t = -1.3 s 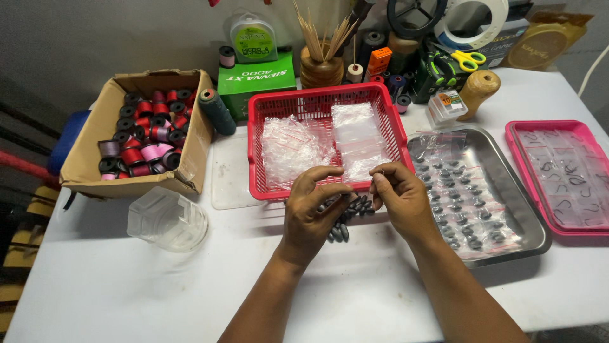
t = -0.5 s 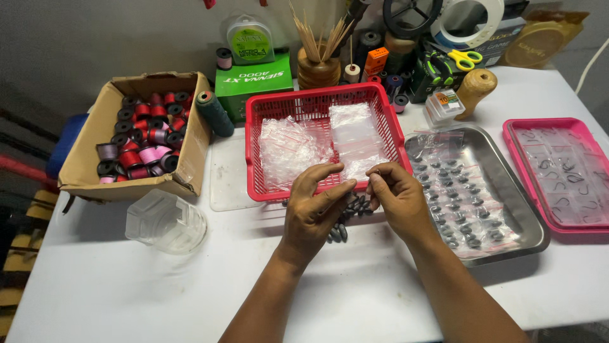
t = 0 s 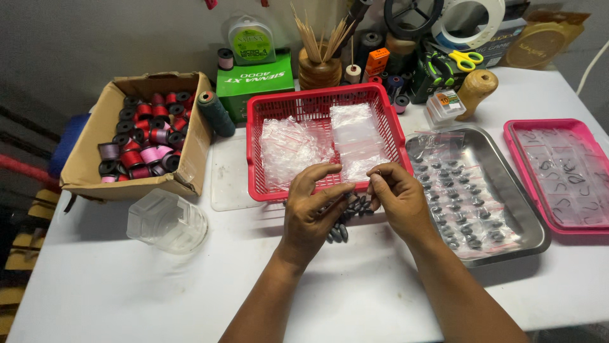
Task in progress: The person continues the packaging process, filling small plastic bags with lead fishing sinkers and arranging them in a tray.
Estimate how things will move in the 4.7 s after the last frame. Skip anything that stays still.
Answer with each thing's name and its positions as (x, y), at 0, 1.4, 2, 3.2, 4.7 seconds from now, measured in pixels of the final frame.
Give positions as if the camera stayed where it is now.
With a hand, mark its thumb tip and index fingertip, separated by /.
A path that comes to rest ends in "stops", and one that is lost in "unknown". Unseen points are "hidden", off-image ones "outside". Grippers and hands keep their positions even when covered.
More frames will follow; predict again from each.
right hand: (373, 176)/(367, 173) (373, 177)/(367, 175) (374, 176)/(367, 174) (376, 191)/(368, 185) (363, 183)/(357, 178)

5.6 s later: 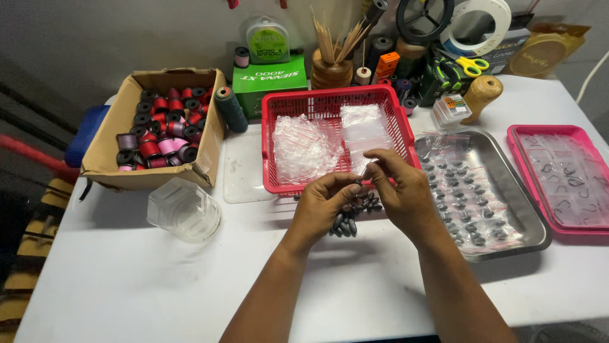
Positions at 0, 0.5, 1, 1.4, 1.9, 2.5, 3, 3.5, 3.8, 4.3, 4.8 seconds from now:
small dark lead sinker: (361, 183) (362, 186) (364, 187) stops
thin fishing line: (366, 169) (364, 178) (367, 178) stops
left hand: (362, 185)/(362, 175) (361, 188)/(363, 179) (361, 190)/(366, 182) (361, 190)/(364, 184) stops
right hand: (370, 163)/(365, 152) (368, 170)/(366, 168) (370, 169)/(365, 169) (368, 170)/(362, 168) (368, 173)/(365, 170) (368, 171)/(366, 171) (372, 173)/(369, 170) stops

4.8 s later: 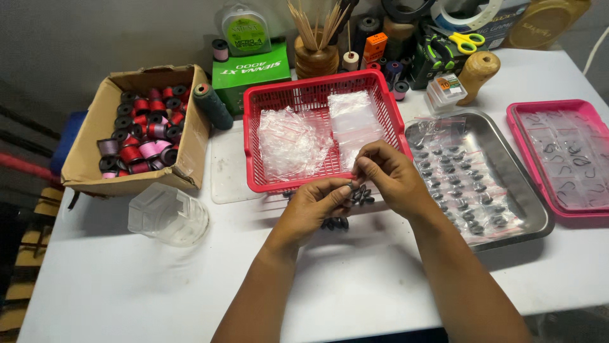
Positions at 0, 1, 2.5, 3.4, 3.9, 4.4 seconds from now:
small dark lead sinker: (353, 186) (355, 189) (356, 194) (353, 192) (359, 198) (353, 194)
thin fishing line: (356, 174) (353, 178) (362, 200) (357, 194) (367, 205) (361, 202)
left hand: (349, 188)/(355, 182) (355, 192)/(359, 187) (356, 199)/(354, 195) (351, 192)/(357, 192) (358, 202)/(358, 193) (358, 202)/(352, 193)
right hand: (359, 161)/(354, 160) (355, 167)/(348, 170) (353, 175)/(346, 175) (354, 177)/(346, 173) (361, 171)/(354, 171) (348, 180)/(343, 178)

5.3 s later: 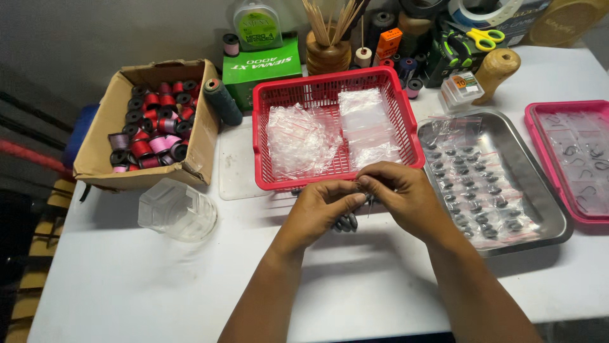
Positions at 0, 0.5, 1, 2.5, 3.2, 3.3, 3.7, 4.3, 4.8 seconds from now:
small dark lead sinker: (365, 193) (367, 189) (366, 192) (351, 181) (358, 186) (358, 186) (357, 183) (354, 179) (352, 179)
thin fishing line: (369, 196) (374, 198) (377, 202) (383, 159) (380, 161) (379, 161) (376, 160) stops
left hand: (367, 199)/(368, 191) (365, 191)/(373, 185) (362, 194)/(372, 188) (354, 186)/(346, 175) (358, 187)/(355, 179) (358, 188)/(354, 179) (362, 188)/(358, 178) (357, 184)/(353, 174) (355, 182)/(357, 168)
right hand: (360, 179)/(354, 177) (368, 174)/(359, 169) (367, 174)/(357, 168) (406, 145)/(397, 142) (397, 149)/(393, 147) (394, 150)/(389, 148) (392, 150)/(387, 147) stops

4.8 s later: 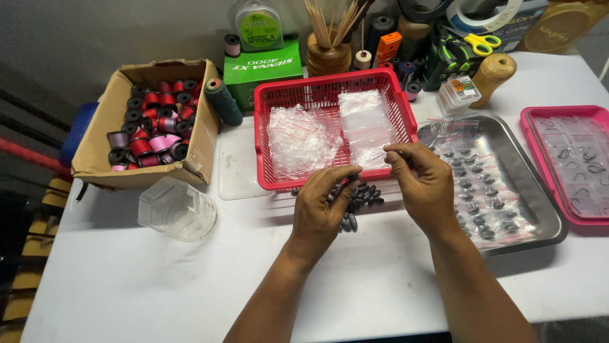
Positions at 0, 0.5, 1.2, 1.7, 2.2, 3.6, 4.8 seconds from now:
small dark lead sinker: (354, 178) (359, 186) (363, 181) (362, 181) (363, 184) (368, 189) (371, 191)
thin fishing line: (374, 160) (375, 162) (380, 166) (377, 170) (374, 174) (378, 177) (375, 182)
left hand: (357, 182)/(360, 168) (363, 187)/(358, 177) (364, 187)/(364, 174) (364, 186)/(363, 174) (369, 192)/(369, 178) (368, 194)/(369, 184) (371, 195)/(374, 187)
right hand: (390, 152)/(385, 147) (389, 152)/(385, 148) (398, 152)/(387, 141) (390, 164)/(387, 161) (382, 165)/(380, 161) (373, 167)/(369, 167) (374, 167)/(370, 164)

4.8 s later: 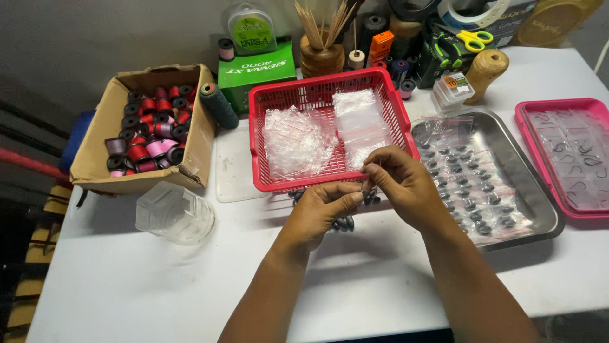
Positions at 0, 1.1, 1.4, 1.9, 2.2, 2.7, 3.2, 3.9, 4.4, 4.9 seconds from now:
small dark lead sinker: (365, 190) (363, 190) (365, 188) (366, 190) (364, 193) (360, 187) (322, 164) (327, 166) (328, 167) (332, 168)
thin fishing line: (369, 181) (367, 187) (369, 191) (371, 199) (369, 201) (391, 161) (368, 147) (372, 153) stops
left hand: (366, 194)/(369, 186) (364, 192)/(367, 186) (363, 193)/(366, 187) (365, 193)/(367, 187) (370, 200)/(365, 188) (367, 198)/(357, 187) (322, 167)/(324, 158) (327, 169)/(327, 160) (328, 169)/(328, 160) (333, 172)/(332, 163)
right hand: (368, 166)/(363, 163) (361, 177)/(355, 174) (365, 173)/(356, 169) (366, 173)/(358, 168) (363, 176)/(355, 173) (418, 139)/(411, 139) (415, 135)/(408, 131) (415, 139)/(416, 140) (414, 139)/(417, 138) (400, 144)/(403, 144)

